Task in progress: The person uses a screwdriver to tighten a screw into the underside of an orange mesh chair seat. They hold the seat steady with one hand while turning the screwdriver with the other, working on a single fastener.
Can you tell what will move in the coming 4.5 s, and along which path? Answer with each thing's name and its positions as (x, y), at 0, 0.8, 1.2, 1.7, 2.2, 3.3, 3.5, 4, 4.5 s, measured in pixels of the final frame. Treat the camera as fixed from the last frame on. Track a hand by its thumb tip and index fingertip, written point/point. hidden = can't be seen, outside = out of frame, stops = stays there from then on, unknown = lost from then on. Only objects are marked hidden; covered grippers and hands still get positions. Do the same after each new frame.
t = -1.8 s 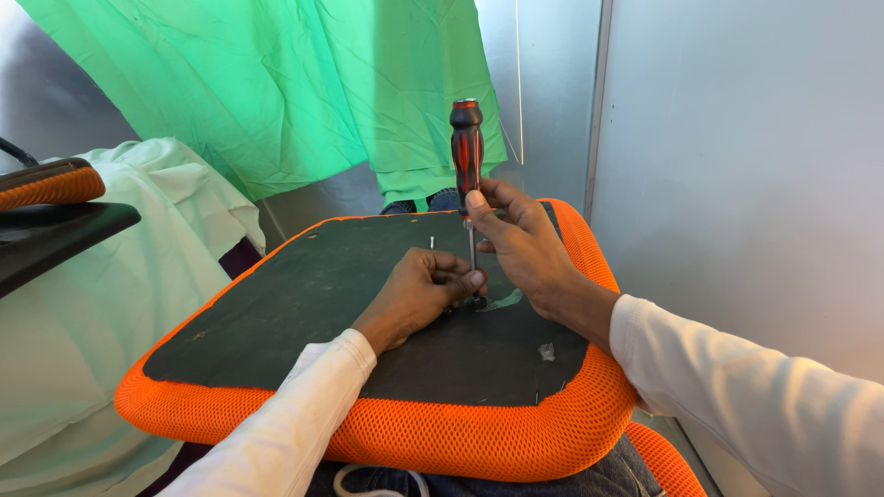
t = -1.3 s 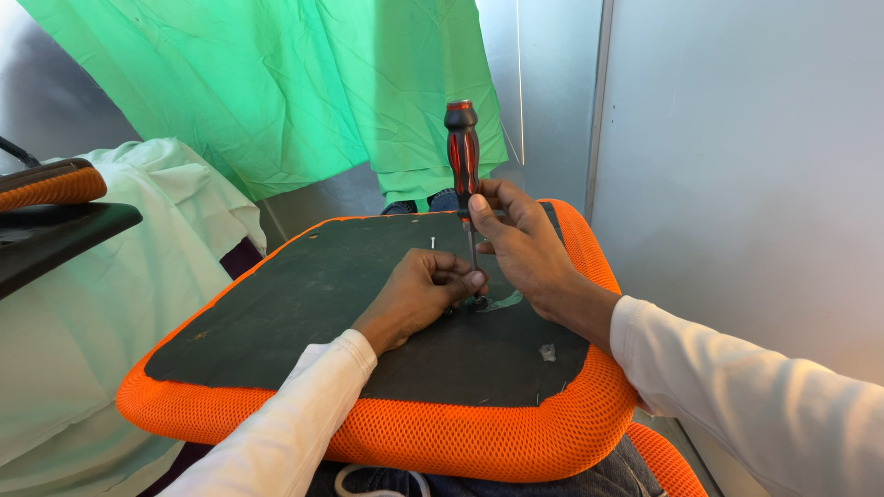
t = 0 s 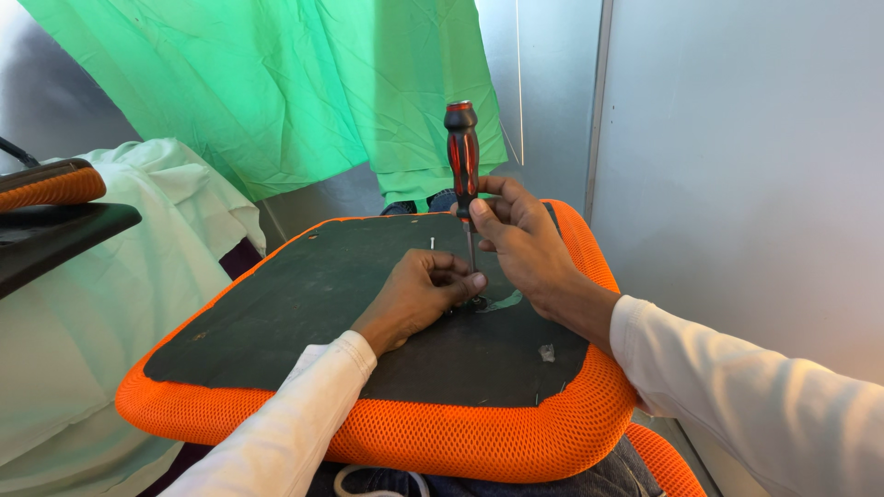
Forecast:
right hand: (472, 201)/(466, 189) (463, 209)/(466, 189) (458, 210)/(462, 198) (464, 207)/(458, 206) (463, 207)/(462, 200) (462, 204)/(463, 200) (462, 203)/(461, 202) (463, 205)/(466, 190) (459, 211)/(465, 192)

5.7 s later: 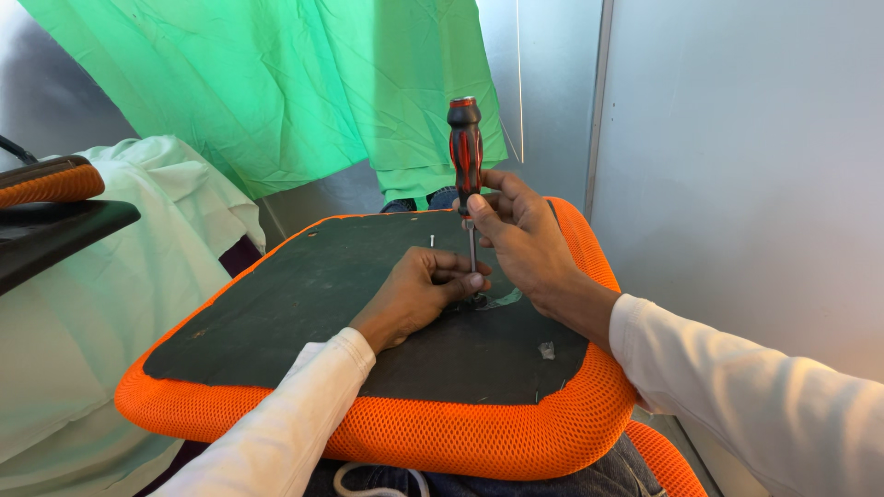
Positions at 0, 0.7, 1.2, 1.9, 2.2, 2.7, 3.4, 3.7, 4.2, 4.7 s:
red and black screwdriver: (468, 189) (474, 189) (471, 191) (472, 190) (476, 190) (474, 191) (478, 190) (465, 190) (450, 194) (464, 190)
left hand: (484, 281)/(491, 273) (484, 282)/(477, 281) (483, 285)/(476, 282) (482, 281)/(475, 282) (481, 280)/(478, 279) (484, 284)/(477, 284) (485, 282)/(486, 271) (487, 285)/(473, 289) (485, 285)/(478, 290) (484, 280)/(490, 274)
right hand: (470, 197)/(468, 181) (457, 203)/(458, 195) (457, 210)/(458, 200) (462, 203)/(472, 182) (459, 205)/(461, 194) (460, 205)/(460, 195) (460, 208)/(465, 189) (449, 213)/(448, 202) (458, 205)/(454, 194) (464, 204)/(468, 179)

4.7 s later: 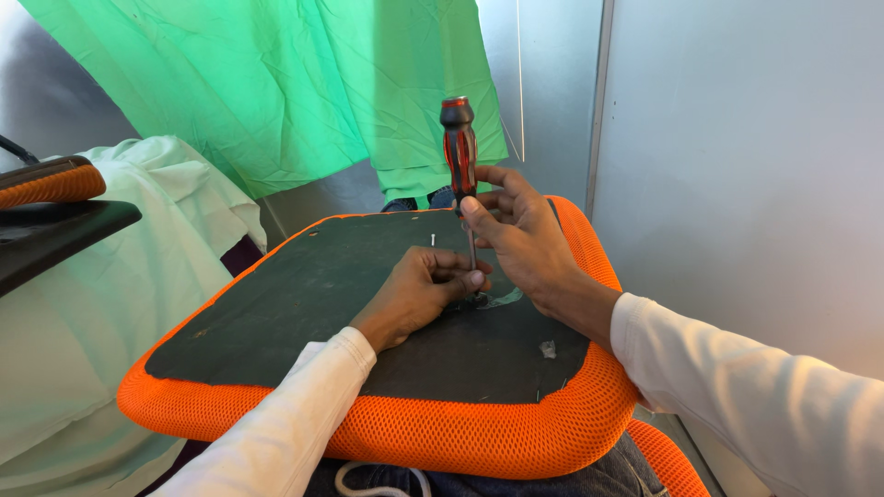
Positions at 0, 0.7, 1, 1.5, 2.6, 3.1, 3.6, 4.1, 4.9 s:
left hand: (485, 279)/(491, 273) (487, 282)/(476, 288) (486, 278)/(487, 272) (485, 278)/(489, 269) (485, 276)/(482, 278) (483, 281)/(477, 282) stops
right hand: (465, 203)/(468, 178) (463, 203)/(460, 186) (462, 204)/(463, 183) (462, 203)/(469, 177) (464, 198)/(465, 177) (460, 209)/(459, 190) (460, 210)/(456, 203) (462, 202)/(458, 184) (459, 209)/(459, 195)

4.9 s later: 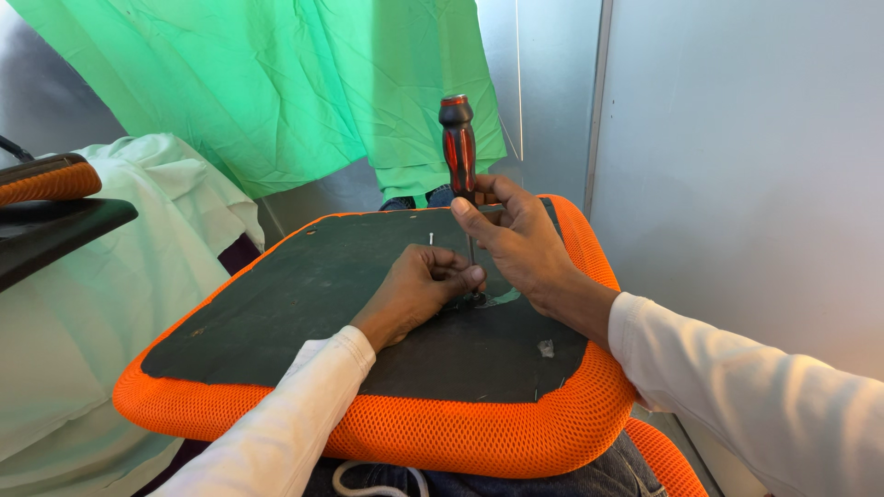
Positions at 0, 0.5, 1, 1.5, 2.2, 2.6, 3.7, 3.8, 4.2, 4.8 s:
right hand: (459, 207)/(459, 193) (457, 203)/(458, 187) (457, 204)/(468, 193) (458, 202)/(454, 203) (459, 207)/(460, 191) (457, 202)/(462, 195) (465, 196)/(472, 179) (468, 192)/(469, 181) (467, 200)/(469, 181) (470, 196)/(462, 187)

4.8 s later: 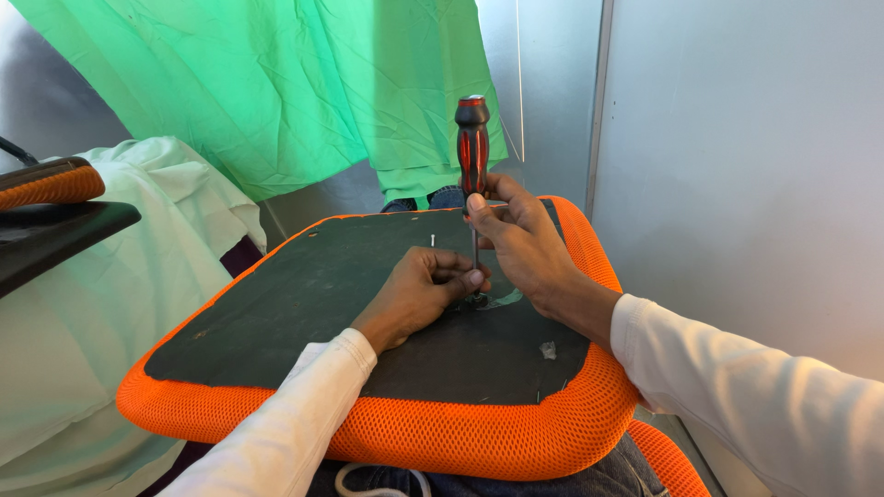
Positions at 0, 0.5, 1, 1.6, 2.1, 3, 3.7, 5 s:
red and black screwdriver: (474, 189) (469, 188) (472, 188) (467, 189) (446, 194) (466, 188) (476, 187) (478, 189)
left hand: (485, 275)/(489, 275) (484, 276)/(484, 281) (485, 275)/(485, 281) (483, 280)/(474, 290) (487, 279)/(465, 293) (483, 271)/(492, 274) (483, 280)/(475, 283) (484, 284)/(477, 278)
right hand: (469, 197)/(461, 188) (469, 197)/(459, 183) (471, 197)/(459, 182) (455, 213)/(459, 189) (451, 216)/(450, 201) (479, 194)/(470, 181) (466, 192)/(457, 189) (457, 204)/(458, 190)

